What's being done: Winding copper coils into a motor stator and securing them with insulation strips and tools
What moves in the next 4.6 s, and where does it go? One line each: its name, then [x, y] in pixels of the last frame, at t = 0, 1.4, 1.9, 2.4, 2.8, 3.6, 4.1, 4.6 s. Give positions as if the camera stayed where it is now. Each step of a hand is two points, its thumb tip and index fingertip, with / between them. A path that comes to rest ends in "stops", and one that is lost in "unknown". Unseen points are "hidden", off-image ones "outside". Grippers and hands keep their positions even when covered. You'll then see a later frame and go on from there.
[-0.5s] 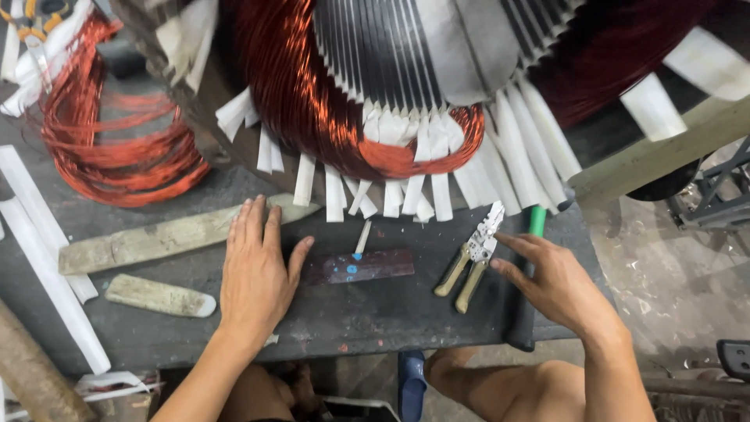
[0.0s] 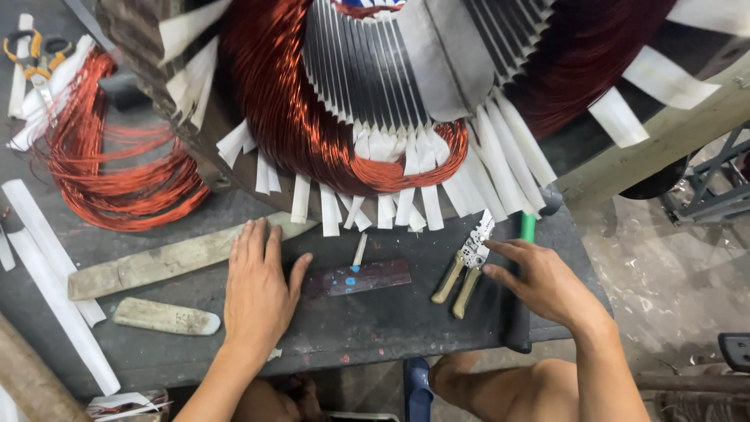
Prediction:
left hand: [310, 257]/[277, 230] [308, 259]/[275, 228] [309, 260]/[277, 229] [310, 258]/[278, 227] [307, 255]/[275, 224] [307, 255]/[275, 224] [307, 254]/[276, 222] [327, 263]/[317, 275]
right hand: [484, 265]/[484, 245] [474, 285]/[468, 248] [467, 286]/[461, 258] [474, 278]/[467, 252] [497, 244]/[507, 246] [562, 213]/[601, 175] [596, 199]/[660, 167] [550, 222]/[544, 225]

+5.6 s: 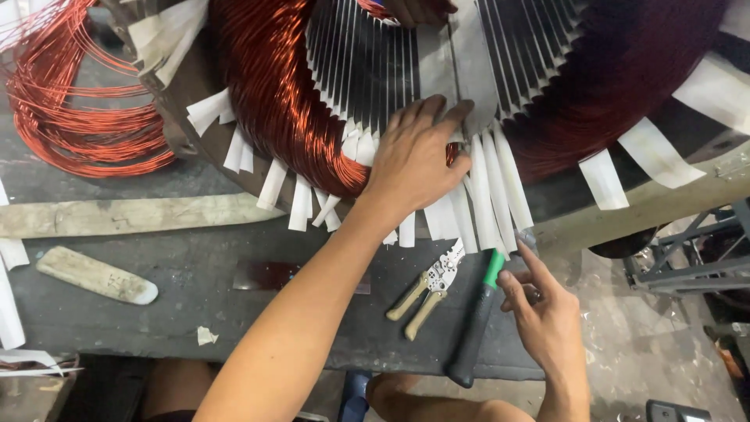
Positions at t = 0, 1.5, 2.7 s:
right hand: [503, 275]/[516, 240] [488, 293]/[490, 257] [548, 273]/[607, 238]

